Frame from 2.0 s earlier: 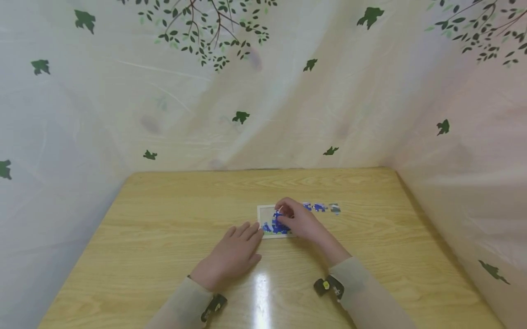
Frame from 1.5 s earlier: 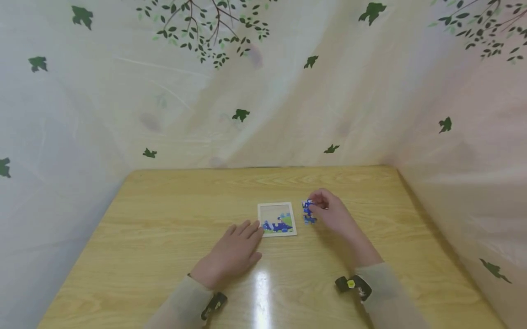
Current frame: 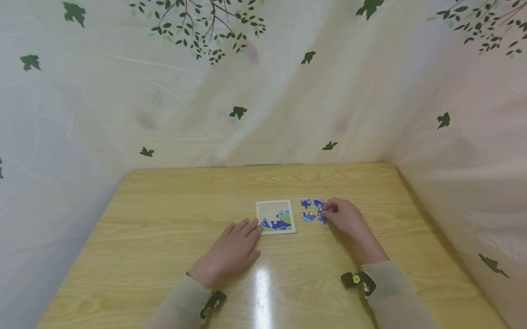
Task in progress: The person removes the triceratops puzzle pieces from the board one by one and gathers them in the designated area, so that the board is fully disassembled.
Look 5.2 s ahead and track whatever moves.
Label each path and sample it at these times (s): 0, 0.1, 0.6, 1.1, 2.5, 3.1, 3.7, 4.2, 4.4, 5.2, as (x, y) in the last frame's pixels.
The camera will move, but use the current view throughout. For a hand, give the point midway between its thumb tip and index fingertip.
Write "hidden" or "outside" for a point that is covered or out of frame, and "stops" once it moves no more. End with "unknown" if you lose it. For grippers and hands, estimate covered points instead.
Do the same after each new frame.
light blue and green puzzle piece: (284, 216) (284, 216) (284, 216) (284, 216) (283, 215) (283, 213) (318, 206) (335, 208) (336, 213) (334, 215)
right hand: (323, 213) (323, 213) (323, 211) (302, 205) (282, 216) (284, 210) (322, 203) (338, 204) (340, 208) (338, 212)

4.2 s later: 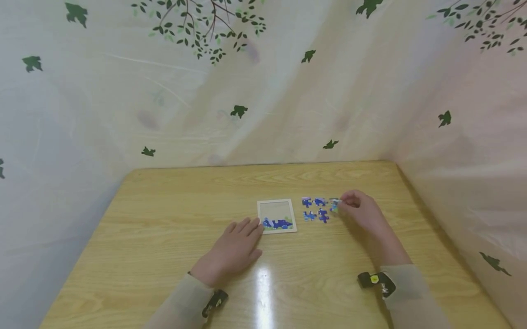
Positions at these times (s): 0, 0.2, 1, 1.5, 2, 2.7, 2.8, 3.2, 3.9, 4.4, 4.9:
blue corner puzzle piece with green grass: (267, 224) (267, 224) (267, 224) (267, 224) (267, 224) (267, 224) (267, 224) (267, 224) (267, 223) (267, 223) (274, 214)
right hand: (339, 202) (341, 206) (339, 210) (338, 209) (334, 203) (284, 207) (276, 210) (267, 217) (268, 222) (268, 220) (277, 208)

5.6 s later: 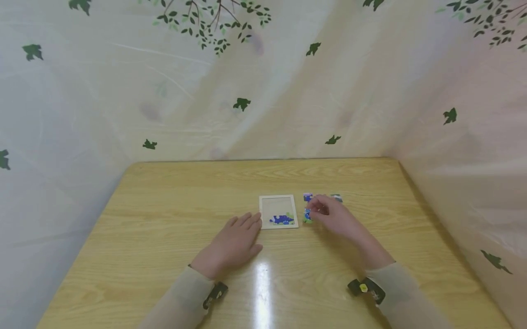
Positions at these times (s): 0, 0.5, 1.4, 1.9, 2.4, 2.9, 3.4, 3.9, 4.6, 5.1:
blue corner puzzle piece with green grass: (308, 217) (313, 226) stops
right hand: (309, 211) (314, 219) (312, 221) (312, 221) (313, 223) (310, 214) (290, 210) (278, 214) (276, 218) (276, 219)

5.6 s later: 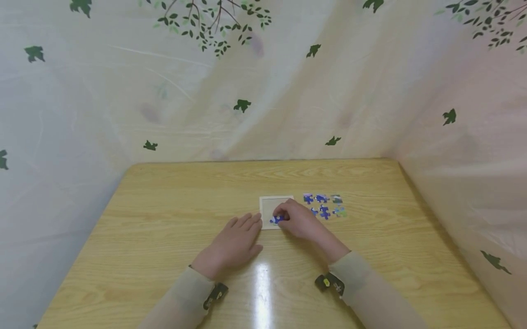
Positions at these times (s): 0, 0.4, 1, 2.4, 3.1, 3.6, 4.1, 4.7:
blue and white edge puzzle piece: (277, 219) (277, 219) (277, 220) (311, 204) (330, 220) (329, 228) stops
right hand: (278, 220) (278, 220) (279, 219) (317, 205) (334, 216) (331, 225) stops

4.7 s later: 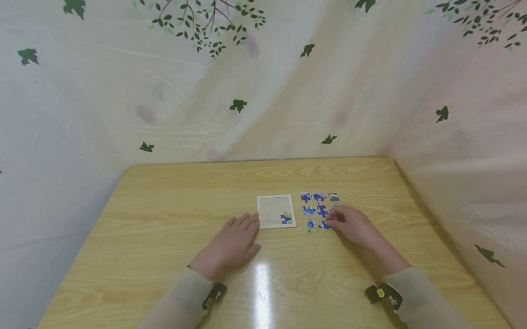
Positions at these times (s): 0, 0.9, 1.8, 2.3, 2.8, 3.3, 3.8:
right hand: (327, 222) (312, 213) (288, 213) stops

